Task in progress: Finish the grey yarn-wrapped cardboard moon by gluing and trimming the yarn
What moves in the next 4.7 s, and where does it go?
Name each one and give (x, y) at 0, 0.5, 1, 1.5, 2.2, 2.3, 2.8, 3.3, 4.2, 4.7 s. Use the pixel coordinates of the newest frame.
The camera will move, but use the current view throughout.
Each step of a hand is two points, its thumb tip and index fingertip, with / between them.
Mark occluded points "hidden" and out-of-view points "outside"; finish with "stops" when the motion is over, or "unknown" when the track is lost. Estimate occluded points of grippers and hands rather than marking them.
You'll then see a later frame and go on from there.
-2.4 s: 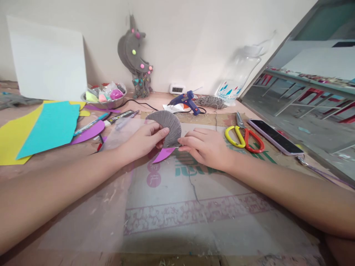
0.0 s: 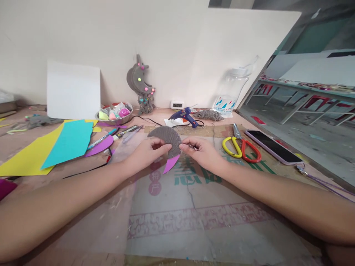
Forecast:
grey yarn-wrapped moon with purple tip: (172, 141) (173, 139) (173, 140) (169, 137) (169, 138) (169, 138) (166, 136) stops
small metal thread snips: (191, 146) (192, 145) (192, 145) (189, 149) (190, 148) (189, 149) (186, 146) stops
left hand: (172, 144)/(166, 154) (170, 143)/(166, 155) (171, 143)/(166, 155) (169, 142)/(162, 153) (170, 142)/(163, 153) (171, 143)/(163, 154) (166, 140)/(158, 150) stops
right hand: (180, 146)/(180, 149) (181, 144)/(180, 148) (180, 144)/(181, 150) (177, 150)/(178, 154) (178, 147)/(176, 145) (176, 150)/(175, 148) (185, 150)/(183, 143) (184, 151)/(183, 145) (184, 151)/(183, 147) (185, 151)/(183, 144)

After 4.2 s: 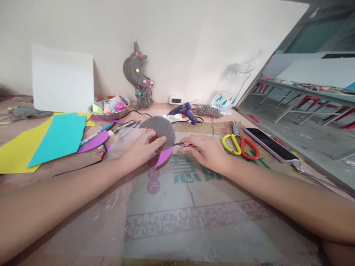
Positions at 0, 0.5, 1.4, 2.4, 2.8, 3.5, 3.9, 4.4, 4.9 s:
grey yarn-wrapped moon with purple tip: (166, 132) (165, 130) (167, 133) (170, 134) (176, 133) (178, 131) (177, 132) stops
small metal thread snips: (185, 145) (184, 143) (184, 146) (193, 139) stops
left hand: (167, 137)/(159, 147) (164, 136)/(157, 145) (167, 137)/(159, 147) (171, 139)/(162, 151) (173, 143)/(167, 156) (173, 145)/(168, 156) (173, 148)/(169, 156) (174, 150)/(169, 157) (175, 150)/(169, 160)
right hand: (185, 147)/(182, 144) (185, 148)/(183, 141) (184, 148)/(182, 144) (184, 141)/(182, 139) (183, 140)/(187, 147) (185, 137)/(187, 144) (184, 138)/(189, 146) (184, 139)/(187, 146) (184, 138)/(191, 146)

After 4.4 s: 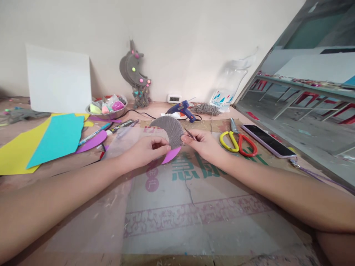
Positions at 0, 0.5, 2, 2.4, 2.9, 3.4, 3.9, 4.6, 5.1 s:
grey yarn-wrapped moon with purple tip: (174, 132) (174, 132) (165, 132) stops
small metal thread snips: (190, 135) (191, 135) (179, 147) stops
left hand: (171, 148)/(167, 155) (172, 148)/(167, 158) (167, 138)/(163, 149) stops
right hand: (181, 137)/(185, 144) (181, 136)/(189, 144) (179, 149)/(180, 144) stops

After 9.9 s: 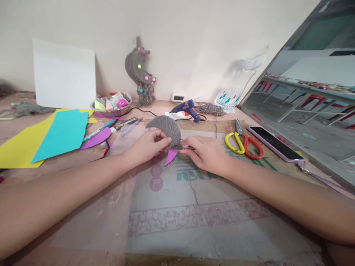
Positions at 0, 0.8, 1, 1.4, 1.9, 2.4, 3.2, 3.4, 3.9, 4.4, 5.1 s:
grey yarn-wrapped moon with purple tip: (172, 132) (172, 130) (171, 131) (171, 132) (171, 131) (174, 128) (166, 124) (169, 125) (175, 129) (177, 127) (174, 130)
small metal thread snips: (185, 148) (183, 146) (182, 148) (181, 148) (184, 148) (190, 146) (196, 144) (197, 137) (192, 142) (193, 138) (190, 143)
left hand: (172, 138)/(168, 148) (173, 138)/(168, 147) (172, 139)/(168, 147) (171, 139)/(167, 148) (172, 138)/(168, 148) (173, 135)/(168, 144) (166, 128)/(163, 137) (168, 131)/(165, 140) (175, 138)/(170, 150) (175, 139)/(170, 150) (173, 134)/(169, 147)
right hand: (183, 151)/(184, 147) (183, 151)/(184, 146) (182, 152)/(182, 147) (182, 151)/(183, 147) (183, 153)/(182, 147) (179, 151)/(178, 151) (186, 152)/(190, 168) (186, 138)/(186, 146) (181, 142)/(185, 151) (182, 140)/(185, 149) (180, 145)/(185, 153)

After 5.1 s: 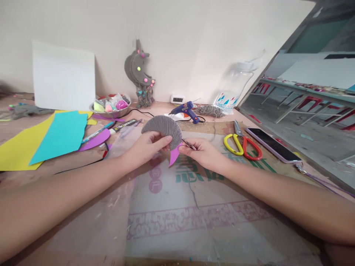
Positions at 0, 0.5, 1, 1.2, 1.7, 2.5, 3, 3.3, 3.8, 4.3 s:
small metal thread snips: (189, 145) (181, 147) (179, 149) (179, 150) (180, 150) (179, 150) (178, 151) (180, 149) (179, 151) (179, 152)
right hand: (179, 147)/(184, 154) (184, 151)/(181, 144) (181, 154)/(180, 148) (180, 154)/(180, 149) (182, 153)/(180, 147) (181, 153)/(179, 149) (180, 155)/(179, 150) (182, 152)/(181, 147) (180, 155)/(178, 149) (180, 155)/(178, 151)

